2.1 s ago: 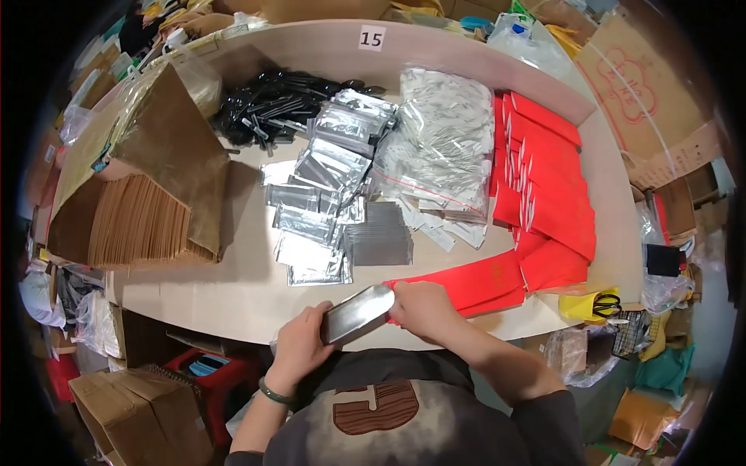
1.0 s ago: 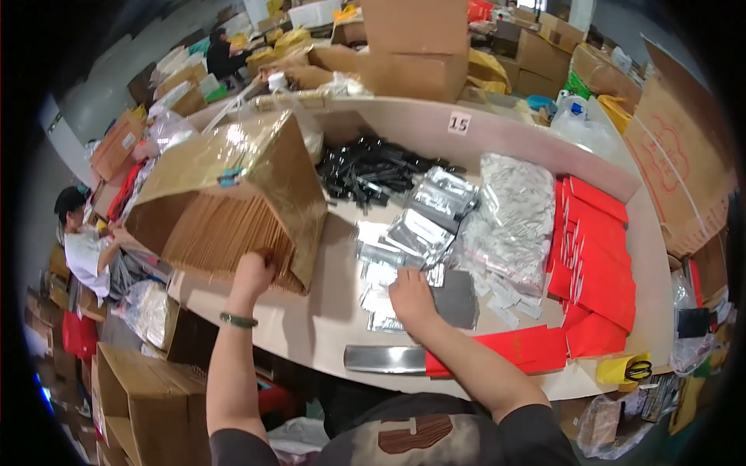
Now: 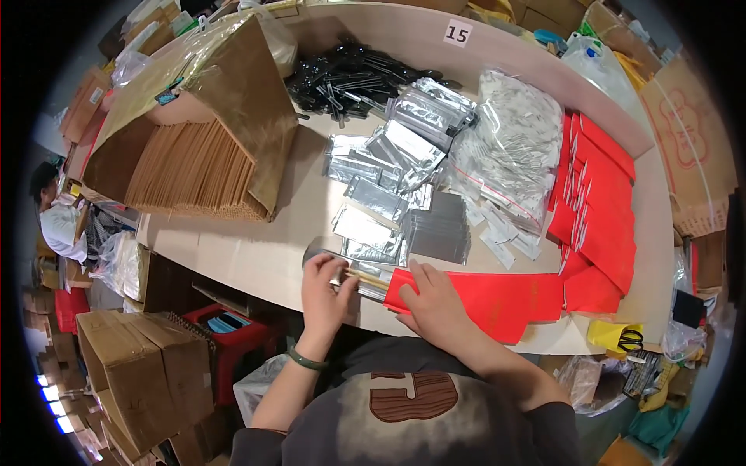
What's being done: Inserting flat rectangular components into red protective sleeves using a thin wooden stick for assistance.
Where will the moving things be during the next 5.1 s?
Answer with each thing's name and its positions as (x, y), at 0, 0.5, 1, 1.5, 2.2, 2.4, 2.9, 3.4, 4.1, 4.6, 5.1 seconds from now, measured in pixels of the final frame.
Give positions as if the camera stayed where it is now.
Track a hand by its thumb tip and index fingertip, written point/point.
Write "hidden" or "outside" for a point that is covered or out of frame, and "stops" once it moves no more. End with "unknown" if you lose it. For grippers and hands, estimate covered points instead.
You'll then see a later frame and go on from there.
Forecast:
curved metal scoop: (356, 276) (369, 258) (406, 275) (393, 302) (371, 298) (371, 298) (371, 298) (387, 284) (429, 279) (394, 304) (378, 300)
red paper sleeve: (469, 305) (592, 248) hidden hidden hidden hidden hidden hidden hidden hidden hidden
red paper sleeve: hidden (500, 299) (518, 300) (501, 303) (497, 303) (497, 303) (491, 307) (495, 304) hidden hidden hidden
red paper sleeve: hidden hidden hidden hidden hidden hidden hidden hidden (531, 299) (510, 297) (465, 311)
silver foil packet: hidden hidden hidden hidden (370, 251) (356, 249) (378, 299) (395, 286) hidden hidden hidden
left hand: (354, 279)/(353, 268) (346, 291)/(337, 278) (390, 312)/(382, 292) (395, 317)/(399, 275) (235, 191)/(237, 185) (215, 186)/(215, 177) (332, 298)/(333, 292) (390, 308)/(384, 266) (402, 322)/(395, 299) (385, 324)/(394, 281) (222, 182)/(217, 173)
right hand: (399, 315)/(405, 292) (524, 256)/(529, 248) (439, 306)/(457, 301) (432, 283)/(439, 282) (381, 252)/(383, 248) (375, 266)/(373, 255) (410, 324)/(416, 304) (414, 313)/(409, 289) (443, 309)/(457, 294) (422, 284)/(428, 280) (414, 244)/(413, 240)

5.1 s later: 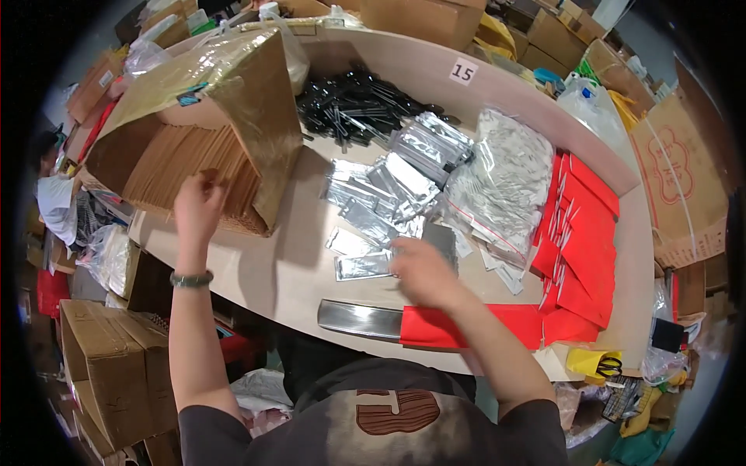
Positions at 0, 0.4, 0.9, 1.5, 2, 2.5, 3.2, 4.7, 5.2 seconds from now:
curved metal scoop: (367, 322) (367, 322) (367, 322) (366, 310) (443, 325) (388, 319) (369, 315) (369, 315) (357, 319)
red paper sleeve: (449, 327) (449, 327) (475, 325) (515, 333) hidden hidden hidden hidden hidden
red paper sleeve: hidden hidden hidden hidden (504, 320) (492, 324) (460, 323) (479, 331) (500, 319)
silver foil packet: (364, 267) (356, 280) (362, 318) hidden hidden hidden hidden hidden hidden
left hand: (222, 195)/(218, 185) (221, 187)/(222, 180) (281, 318)/(285, 316) (369, 336)/(367, 298) (408, 357)/(414, 333) (354, 340)/(357, 309) (343, 244)/(329, 210) (333, 307)/(330, 297) (337, 316)/(344, 301)
right hand: (401, 271)/(400, 267) (372, 299)/(366, 279) (410, 349)/(418, 331) (386, 336)/(388, 320) (456, 351)/(456, 320) (425, 316)/(436, 319) (491, 265)/(494, 261) (384, 329)/(387, 317) (393, 338)/(396, 324)

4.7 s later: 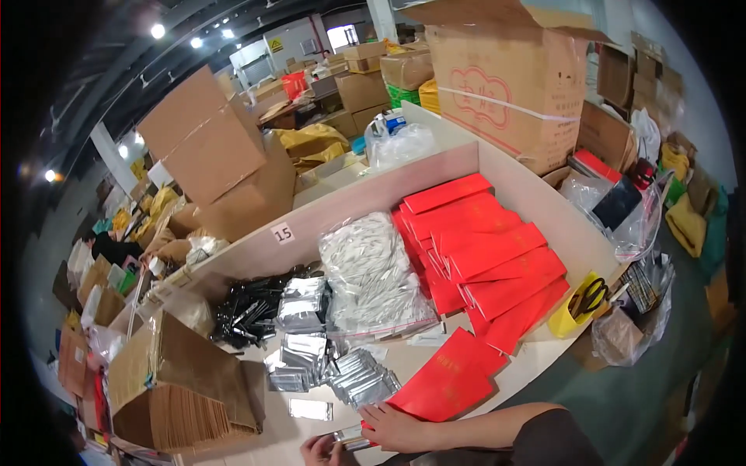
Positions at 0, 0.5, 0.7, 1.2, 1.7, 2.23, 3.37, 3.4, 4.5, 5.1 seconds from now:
curved metal scoop: (349, 439) (348, 446) (333, 418) (355, 410) (370, 428) (379, 432) (360, 441) (351, 447) stops
red paper sleeve: (437, 394) (430, 381) (477, 293) hidden hidden hidden hidden hidden hidden hidden
red paper sleeve: hidden hidden (425, 389) (437, 383) (450, 380) (457, 376) (427, 400) (427, 400) (422, 396) (427, 409)
left hand: (339, 446)/(330, 441) (340, 452)/(334, 440) (351, 458)/(340, 445) (370, 446)/(356, 443) (364, 457)/(346, 443) (368, 456)/(359, 432) (351, 449)/(332, 424) (339, 446)/(321, 424) outside (364, 447)/(346, 432)
right hand: (374, 440)/(369, 432) (375, 444)/(373, 433) (430, 382)/(414, 360) (385, 432)/(401, 420) (393, 417)/(411, 410) (399, 411)/(408, 407) (382, 352)/(388, 348) (388, 347)/(393, 343) (377, 443)/(369, 430) (381, 445)/(365, 428)

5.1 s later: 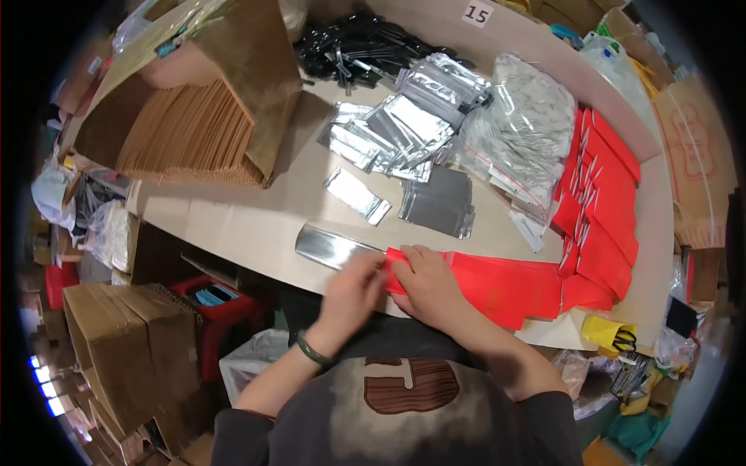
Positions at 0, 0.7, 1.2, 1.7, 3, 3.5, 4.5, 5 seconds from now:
curved metal scoop: (342, 252) (479, 320) (380, 287) (364, 274) (364, 274) (364, 274) (400, 240) (382, 249)
red paper sleeve: hidden (513, 281) (478, 281) (465, 280) (465, 280) (497, 279) hidden hidden
pair of wooden chopsticks: hidden hidden hidden hidden (338, 243) (344, 261) hidden hidden
silver foil packet: hidden hidden hidden hidden (414, 198) (364, 274) hidden hidden
left hand: (383, 285)/(377, 255) (427, 335)/(436, 312) (366, 305)/(380, 265) (226, 155)/(224, 145) (309, 257)/(310, 250) (298, 268)/(296, 271) (383, 291)/(372, 275) (378, 306)/(373, 282)
right hand: (398, 295)/(400, 265) (438, 302)/(448, 274) (403, 285)/(410, 284) (471, 236)/(475, 229) (425, 195)/(427, 194) (401, 290)/(404, 268) (512, 265)/(525, 249) (436, 321)/(440, 283)

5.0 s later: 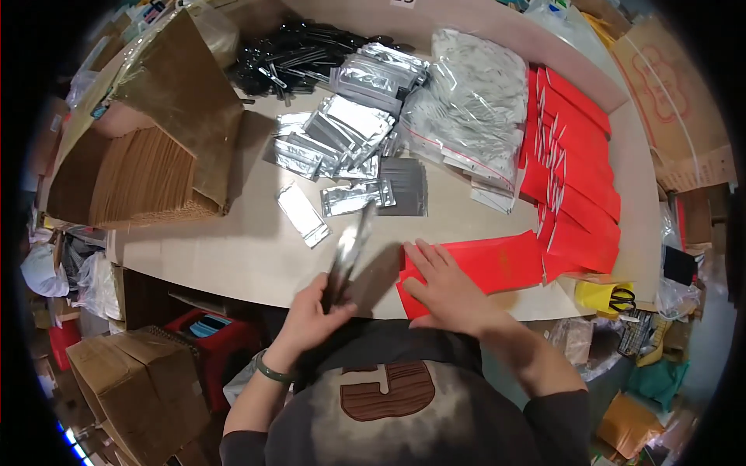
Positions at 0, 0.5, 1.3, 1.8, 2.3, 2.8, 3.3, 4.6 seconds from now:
curved metal scoop: (347, 256) (379, 259) (366, 279) (338, 286) (331, 288) stops
red paper sleeve: (480, 266) (489, 268) (485, 267) (448, 274) stops
pair of wooden chopsticks: hidden hidden hidden hidden hidden hidden (152, 182) (347, 262)
bunch of small white packets: hidden hidden hidden (487, 183) (413, 180) (411, 189) (418, 174) (445, 192)
left hand: (354, 315)/(346, 291) (355, 310)/(349, 285) (334, 313)/(333, 273) (311, 265)/(304, 226) (312, 199)/(300, 171) (182, 196)/(178, 193) (156, 201)/(156, 193) (342, 280)/(337, 262)
right hand: (416, 319)/(413, 281) (405, 287)/(421, 272) (412, 274)/(419, 273) (477, 204)/(480, 191) (418, 214)/(410, 200) (412, 230)/(404, 222) (423, 221)/(411, 211) (381, 296)/(379, 267)

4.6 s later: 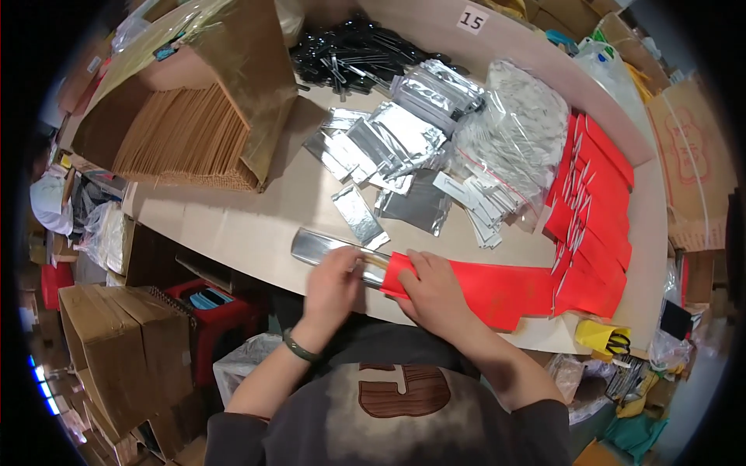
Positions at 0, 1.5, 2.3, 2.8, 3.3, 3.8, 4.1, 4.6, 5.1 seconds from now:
curved metal scoop: (338, 253) (393, 292) (353, 269) stops
red paper sleeve: hidden (499, 290) (486, 289) (471, 283) (474, 300) (477, 301) (484, 298) (492, 298) (495, 292)
pair of wooden chopsticks: hidden hidden hidden (207, 143) (359, 279) (369, 270) (363, 274) (359, 271) (309, 289)
left hand: (367, 276)/(366, 258) (362, 309)/(374, 268) (239, 158)/(235, 159) (195, 161)/(196, 157) (325, 279)/(325, 275) (343, 266)/(339, 256) (323, 270)/(311, 259) (316, 268)/(301, 261) (243, 277)/(245, 288)
right hand: (400, 298)/(405, 271) (426, 280)/(439, 280) (417, 230)/(421, 228) (375, 277)/(374, 263) (401, 316)/(408, 294) (403, 309)/(413, 286) (408, 308)/(405, 278) (416, 301)/(401, 268) (419, 299)/(404, 267)

